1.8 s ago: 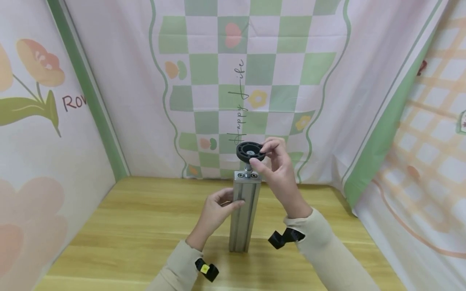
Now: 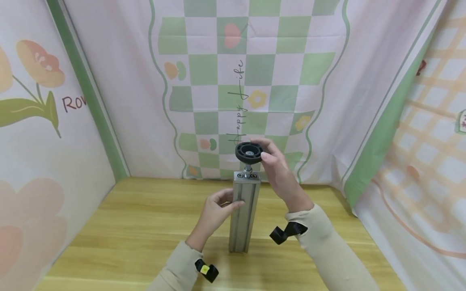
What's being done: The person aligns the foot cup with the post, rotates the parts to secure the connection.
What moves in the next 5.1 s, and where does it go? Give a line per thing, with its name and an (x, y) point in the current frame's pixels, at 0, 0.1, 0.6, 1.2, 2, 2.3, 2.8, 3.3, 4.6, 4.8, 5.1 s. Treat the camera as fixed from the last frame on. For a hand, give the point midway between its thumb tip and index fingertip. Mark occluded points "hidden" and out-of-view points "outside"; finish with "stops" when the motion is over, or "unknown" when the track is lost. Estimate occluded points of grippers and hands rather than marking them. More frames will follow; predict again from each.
right hand: (266, 148) (267, 151) (260, 157) (269, 140) (266, 148) (264, 156) (259, 156) (265, 141) (258, 157) (257, 157) (266, 146)

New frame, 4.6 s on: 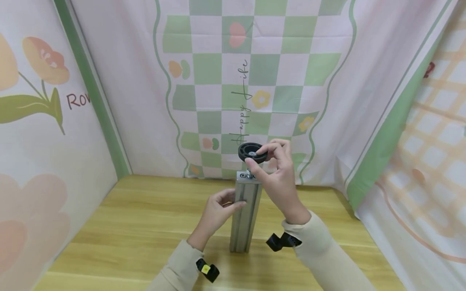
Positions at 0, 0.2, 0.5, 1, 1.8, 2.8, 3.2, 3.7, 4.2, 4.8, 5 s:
right hand: (262, 158) (261, 158) (270, 146) (267, 142) (272, 153) (269, 145) (267, 143) (268, 145) (266, 158) (268, 149) (271, 141)

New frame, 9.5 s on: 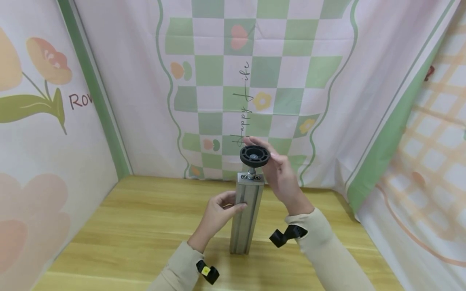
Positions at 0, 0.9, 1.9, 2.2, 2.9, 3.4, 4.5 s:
right hand: (270, 144) (273, 156) (272, 145) (269, 144) (274, 154) (267, 162) (270, 145)

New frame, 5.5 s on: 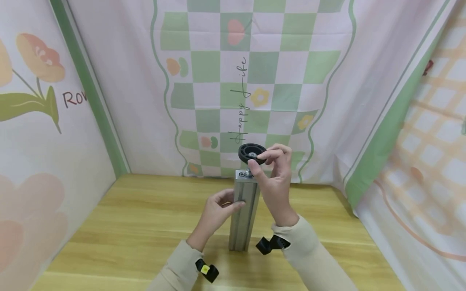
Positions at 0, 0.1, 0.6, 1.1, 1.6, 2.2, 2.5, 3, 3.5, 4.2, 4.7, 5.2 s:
right hand: (264, 160) (263, 160) (276, 148) (267, 143) (272, 148) (259, 157) (260, 158) (272, 139) (268, 144) (265, 157) (271, 153) (267, 143)

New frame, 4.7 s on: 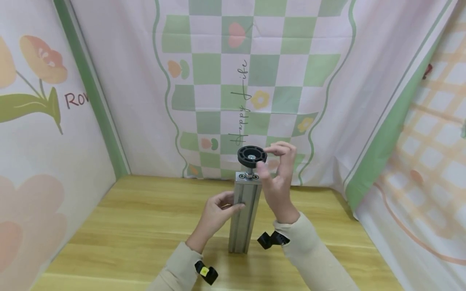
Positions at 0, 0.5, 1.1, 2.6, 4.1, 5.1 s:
right hand: (271, 155) (266, 145) (270, 153) (266, 145) (258, 159) (271, 148)

